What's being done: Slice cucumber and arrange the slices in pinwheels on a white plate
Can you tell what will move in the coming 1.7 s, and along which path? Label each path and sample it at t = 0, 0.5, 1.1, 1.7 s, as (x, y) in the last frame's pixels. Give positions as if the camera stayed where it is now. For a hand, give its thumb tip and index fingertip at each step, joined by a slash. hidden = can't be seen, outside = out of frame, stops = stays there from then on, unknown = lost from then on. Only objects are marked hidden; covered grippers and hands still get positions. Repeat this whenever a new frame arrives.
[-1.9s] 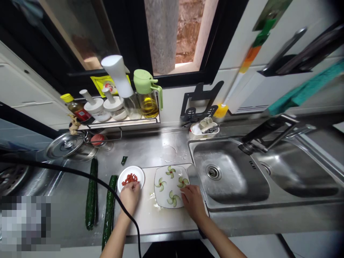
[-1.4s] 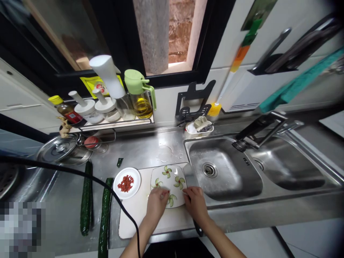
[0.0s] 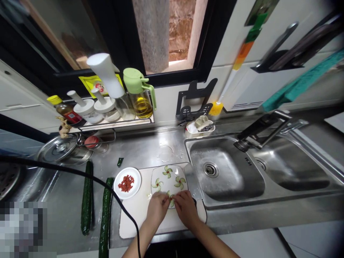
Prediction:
left hand: (168, 198)/(170, 201) (154, 196)/(154, 194) (158, 195)/(157, 193) (153, 198)/(152, 196)
right hand: (177, 201)/(171, 198) (186, 193)/(182, 188) (188, 189)/(185, 185) (186, 187)/(183, 184)

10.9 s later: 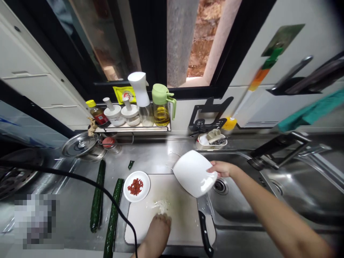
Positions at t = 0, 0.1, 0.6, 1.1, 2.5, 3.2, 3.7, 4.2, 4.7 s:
empty white square plate: (195, 173) (184, 164) (180, 162) (177, 160) stops
long cucumber with a cut end: (113, 218) (113, 218) (113, 218) (113, 218) (148, 234) (146, 228) stops
kitchen knife with black handle: (203, 214) (203, 214) (203, 214) (203, 214) (201, 206) (197, 218) (192, 219) (190, 215) (188, 216)
left hand: (165, 227)/(169, 220) (165, 225)/(169, 217) (165, 224)/(168, 216) (164, 221)/(167, 217) (171, 222)/(177, 205) (170, 215)/(173, 201) (170, 222)/(175, 206) (176, 216)/(180, 206) (175, 215)/(178, 206)
right hand: (208, 167)/(205, 167) (193, 167)/(191, 164) unknown

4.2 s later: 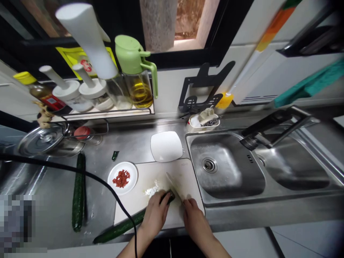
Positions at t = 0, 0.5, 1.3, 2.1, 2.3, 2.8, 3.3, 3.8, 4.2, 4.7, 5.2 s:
kitchen knife with black handle: (181, 200) (179, 201) (179, 214) (181, 213) (180, 211) (179, 209) (177, 206) (175, 203) (173, 199) (175, 200) (180, 213)
right hand: (190, 212)/(182, 201) (194, 219)/(179, 201) (194, 240)/(179, 217) (196, 236)/(180, 216) (196, 233)/(179, 213) (195, 230)/(179, 211) (190, 221)/(177, 208) (184, 214)/(175, 203) (181, 211)/(172, 200) (187, 212)/(175, 199) (197, 235)/(181, 215)

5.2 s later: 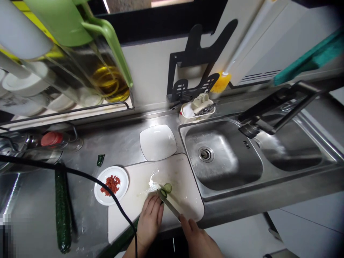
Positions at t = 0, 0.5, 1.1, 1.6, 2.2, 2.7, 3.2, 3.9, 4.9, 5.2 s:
kitchen knife with black handle: (178, 216) (179, 215) (176, 211) (173, 206) (170, 203) (177, 202) (181, 218) (180, 216) (175, 209) (173, 206)
right hand: (198, 237)/(179, 216) (196, 232)/(178, 214) (191, 223)/(177, 211) (186, 217)/(174, 208) (182, 214)/(171, 203) (191, 218)/(177, 203) (200, 237)/(180, 217) (198, 232)/(180, 218) (186, 218)/(175, 211) (183, 215)/(174, 207)

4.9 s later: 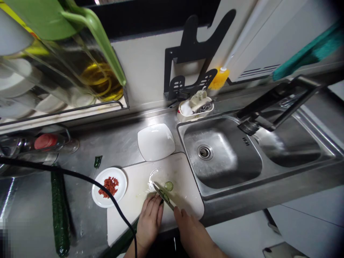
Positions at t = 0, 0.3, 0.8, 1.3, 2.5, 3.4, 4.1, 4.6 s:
kitchen knife with black handle: (174, 209) (172, 205) (178, 202) (177, 211) (177, 215) (172, 206) (179, 210) (182, 221)
right hand: (185, 218)/(175, 211) (183, 215)/(174, 207) (186, 209)/(176, 202) (195, 227)/(178, 210) (196, 229)/(179, 219) (184, 215)/(173, 210) (195, 227)/(179, 211) (205, 243)/(184, 223)

